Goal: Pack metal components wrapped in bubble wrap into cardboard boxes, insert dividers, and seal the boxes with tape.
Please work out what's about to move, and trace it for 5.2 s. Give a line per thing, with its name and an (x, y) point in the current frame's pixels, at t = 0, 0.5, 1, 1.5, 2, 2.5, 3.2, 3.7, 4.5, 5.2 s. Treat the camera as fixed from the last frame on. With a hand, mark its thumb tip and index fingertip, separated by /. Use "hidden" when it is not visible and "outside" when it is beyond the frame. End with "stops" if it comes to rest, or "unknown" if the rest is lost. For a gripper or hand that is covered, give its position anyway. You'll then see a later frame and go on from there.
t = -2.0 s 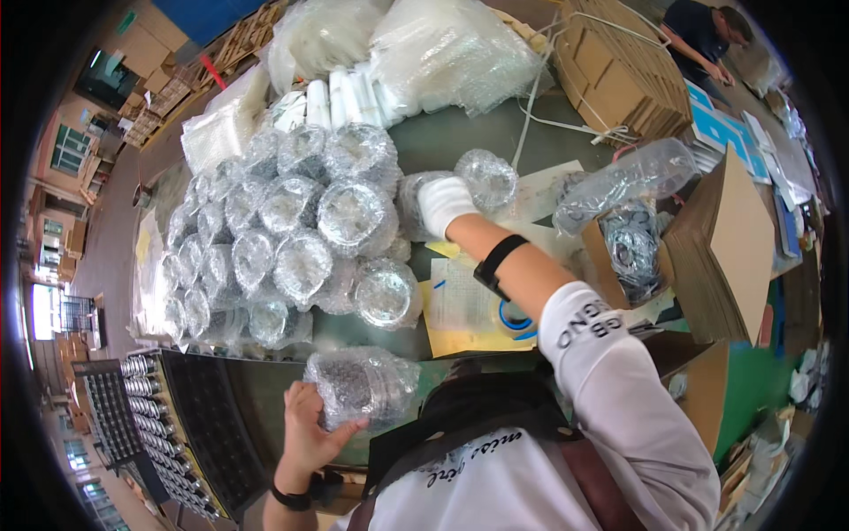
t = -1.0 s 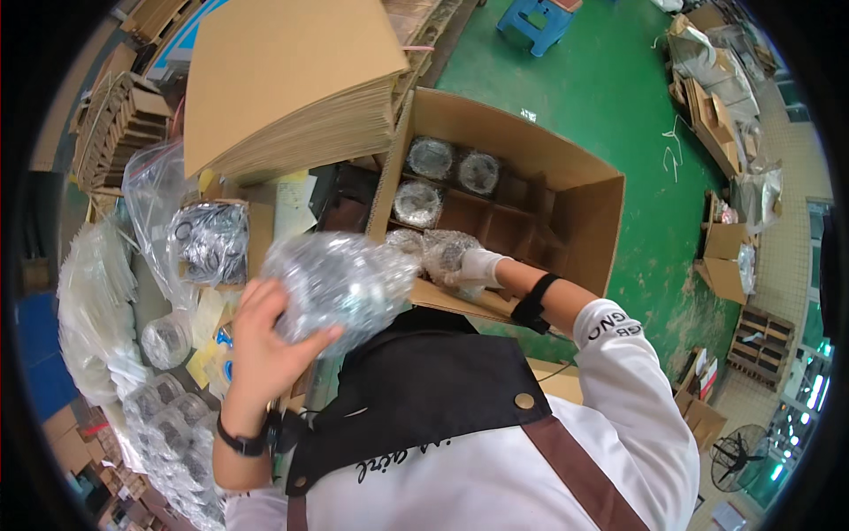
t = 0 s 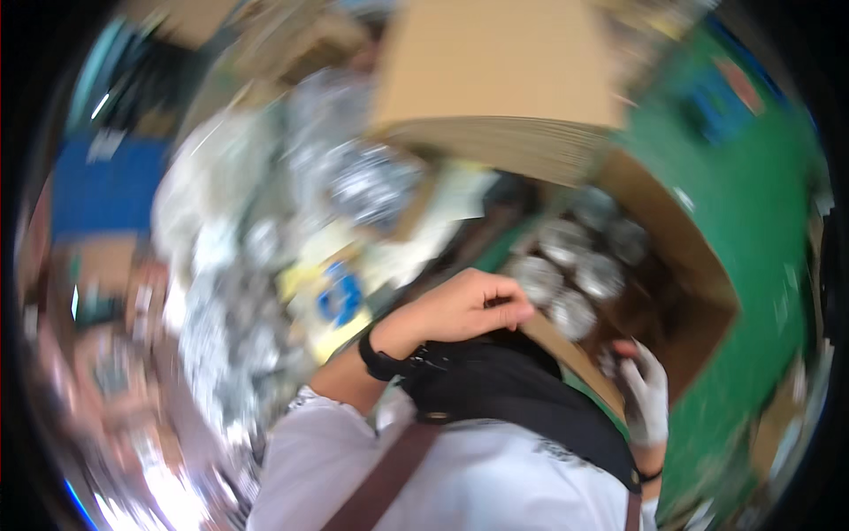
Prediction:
bubble-wrapped metal component: (263, 243) (263, 243) (276, 238) (462, 269) (664, 274) (655, 270) stops
bubble-wrapped metal component: (221, 364) (221, 364) (224, 361) (257, 364) (508, 305) (636, 307) hidden hidden (627, 305) (627, 305)
bubble-wrapped metal component: (225, 322) (225, 322) (225, 322) (225, 322) (225, 322) (225, 322) (225, 322) (225, 322) (674, 320) (682, 296)
bubble-wrapped metal component: (265, 350) (265, 350) (265, 350) hidden hidden hidden (265, 343) (303, 352) (285, 356) (624, 333)
left hand: (515, 315)/(513, 305) (263, 383)/(243, 366) (240, 372)/(237, 370) (246, 394)/(237, 381) (481, 349)/(492, 293) (629, 329)/(628, 317) (275, 344)/(254, 339) (304, 366)/(304, 362) (281, 372)/(261, 359) (625, 353)/(619, 326)
right hand: (624, 361)/(617, 349) (336, 315)/(334, 306) (272, 249)/(279, 235) (480, 294)/(493, 257) (651, 270)/(657, 268) (716, 415)/(719, 401) (532, 344)/(526, 324) (231, 351)/(233, 335) (671, 329)/(687, 324) (668, 296)/(669, 295)

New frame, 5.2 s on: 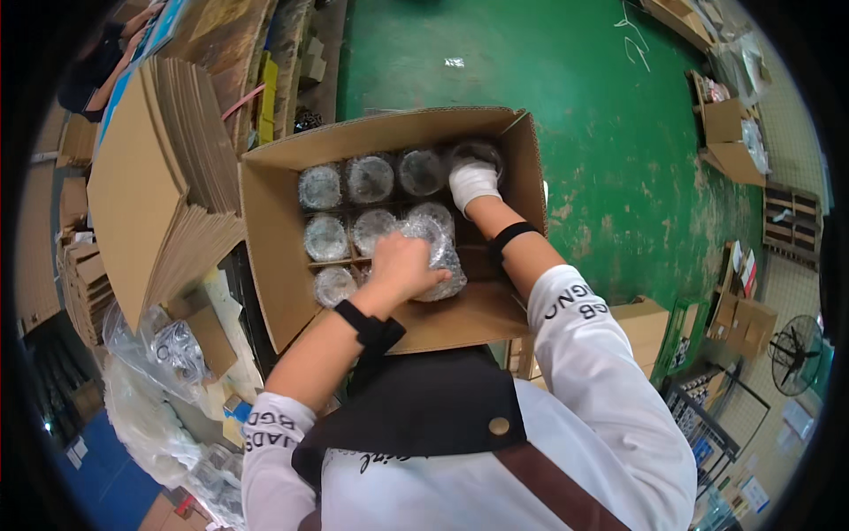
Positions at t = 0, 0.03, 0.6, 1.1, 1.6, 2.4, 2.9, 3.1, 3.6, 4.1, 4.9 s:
bubble-wrapped metal component: hidden hidden hidden hidden hidden (234, 481) (246, 473) (275, 418) (478, 224) stops
bubble-wrapped metal component: (267, 494) (267, 494) (267, 494) (267, 494) (267, 494) (287, 489) (283, 480) (288, 489) (253, 456) (313, 333) (481, 262)
left hand: (442, 278)/(414, 263) (449, 275)/(422, 261) (454, 293)/(447, 281) (438, 332)/(423, 319) (260, 439)/(255, 446) (302, 485)/(299, 487) (303, 482)/(293, 487) (287, 487)/(283, 490) (256, 469)/(244, 463) (332, 369)/(303, 339) (488, 287)/(485, 267)
right hand: (460, 177)/(462, 175) (461, 181)/(464, 175) (518, 244)/(520, 226) (452, 291)/(445, 284) (464, 250)/(458, 243) (252, 486)/(245, 480) (241, 473)/(242, 457) (290, 421)/(294, 392) (467, 214)/(471, 209) (477, 187)/(482, 176) (578, 332)/(577, 317)

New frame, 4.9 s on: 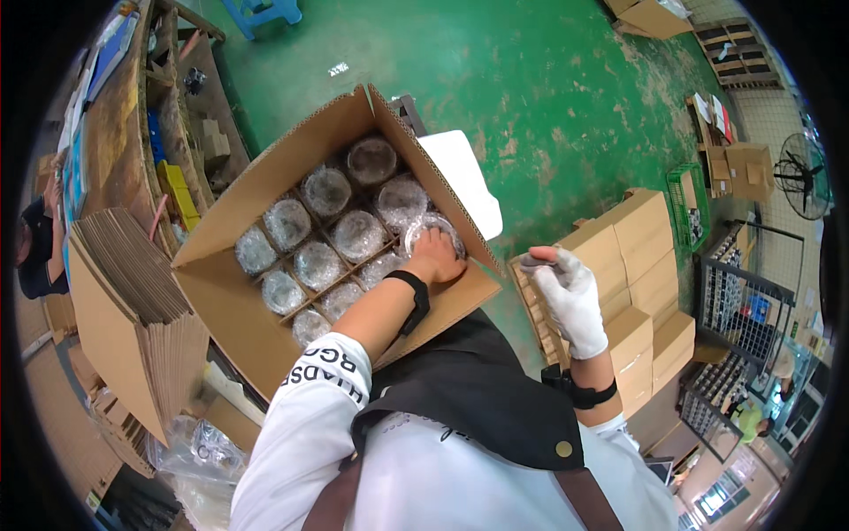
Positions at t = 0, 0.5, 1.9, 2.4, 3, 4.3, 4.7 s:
bubble-wrapped metal component: (432, 240) (414, 253) hidden hidden hidden hidden hidden
bunch of small bags of black rings: hidden hidden (223, 453) (231, 470) (239, 464) (224, 448) (233, 380)
small bag of black rings: hidden hidden hidden (226, 413) (198, 425) (198, 389) (246, 254)
left hand: (453, 260)/(442, 242) (441, 280)/(445, 265) (227, 453)/(221, 450) (225, 473)/(223, 467) (243, 483)/(236, 473) (225, 452)/(212, 434) (239, 387)/(230, 363)
right hand: (541, 269)/(536, 253) (510, 284)/(503, 269) (220, 459)/(224, 451) (221, 430)/(217, 420) (201, 442)/(198, 441) (196, 413)/(199, 408) (253, 263)/(272, 238)

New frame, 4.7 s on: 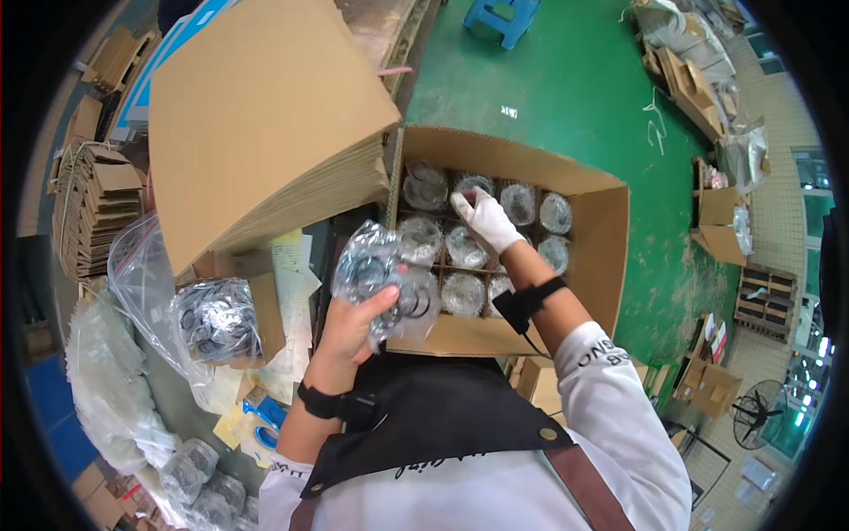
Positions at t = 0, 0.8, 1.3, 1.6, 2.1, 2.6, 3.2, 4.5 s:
bunch of small bags of black rings: (385, 279) (441, 238) (468, 236) (476, 249) (491, 249) (467, 256) (407, 265) (376, 341)
small bag of black rings: hidden (454, 254) (511, 198) stops
left hand: (397, 291)/(390, 260) (450, 239)/(447, 227) (465, 229)/(470, 226) (484, 244)/(481, 239) (499, 260)/(503, 250) (463, 251)/(466, 248) (412, 268)/(413, 250) (387, 330)/(383, 313)
right hand: (451, 200)/(466, 196) (468, 238)/(466, 244) (516, 213)/(504, 223) (543, 226)/(539, 233) (543, 264)/(547, 263) (510, 266)/(521, 250) (445, 255)/(447, 256) (432, 309)/(432, 305)

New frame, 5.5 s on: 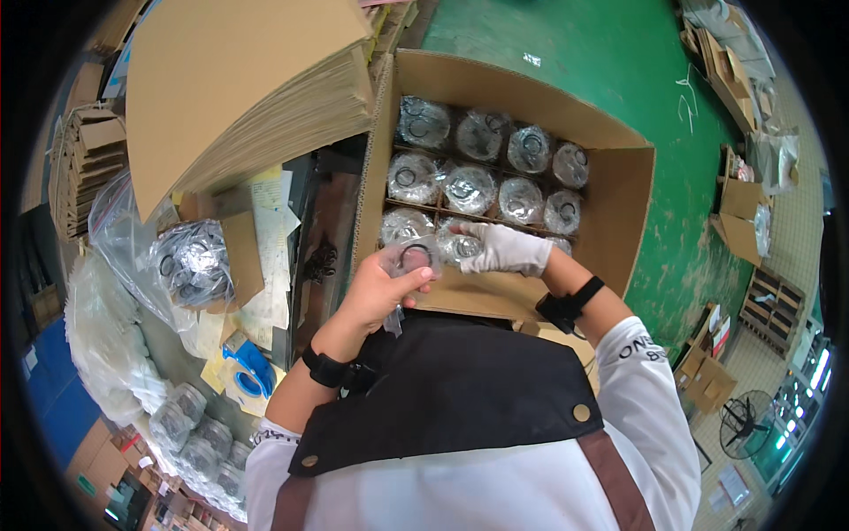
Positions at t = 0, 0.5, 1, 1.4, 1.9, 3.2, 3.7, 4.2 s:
cardboard box with dividers: (501, 189) (501, 189) (501, 189) (501, 189) (501, 189) (501, 189) (501, 189) (490, 209)
bunch of small bags of black rings: (409, 268) (447, 272) (339, 285) (176, 272) hidden hidden hidden hidden
flat cardboard sheet: (232, 80) (232, 80) (232, 80) (232, 80) (217, 52) (158, 33) (557, 83) (512, 141)
left hand: (430, 272)/(426, 263) (459, 262)/(463, 249) (325, 278)/(327, 229) (194, 276)/(167, 264) (178, 208)/(160, 149) (84, 253)/(70, 221) (121, 286)/(100, 235) (342, 197)/(335, 175)
right hand: (462, 265)/(450, 228) (509, 251)/(511, 232) (543, 245)/(543, 229) (605, 223)/(608, 206) (572, 297)/(579, 273) (615, 202)/(619, 161) unknown

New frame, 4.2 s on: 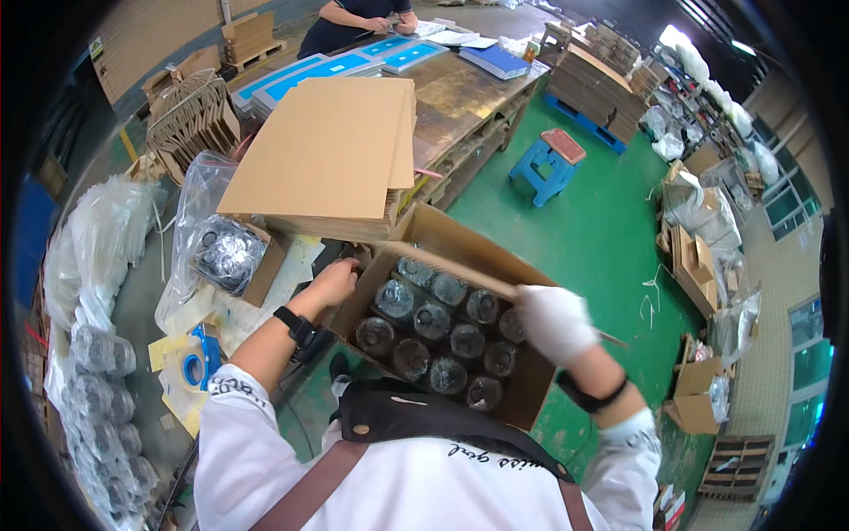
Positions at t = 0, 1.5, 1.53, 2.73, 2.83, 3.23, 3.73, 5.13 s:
cardboard box with dividers: (444, 332) (441, 339) (445, 336) (455, 317) (460, 318) (440, 329) (446, 319) (448, 323)
blue tape dispenser: (200, 358) (200, 358) (200, 358) (223, 353) (225, 336) (473, 328) (479, 342) (419, 301)
left hand: (354, 274)/(355, 261) (429, 372)/(431, 342) (435, 361)/(440, 329) (438, 334)/(433, 310) (450, 347)/(447, 321) (425, 344)/(430, 317) (453, 312)/(458, 331) (403, 282)/(394, 293)
right hand: (526, 308)/(525, 309) (488, 367)/(492, 345) (491, 369)/(492, 346) (244, 349)/(245, 335) (258, 341)/(251, 318) (488, 346)/(494, 328) (491, 355)/(494, 337) (420, 308)/(436, 320)

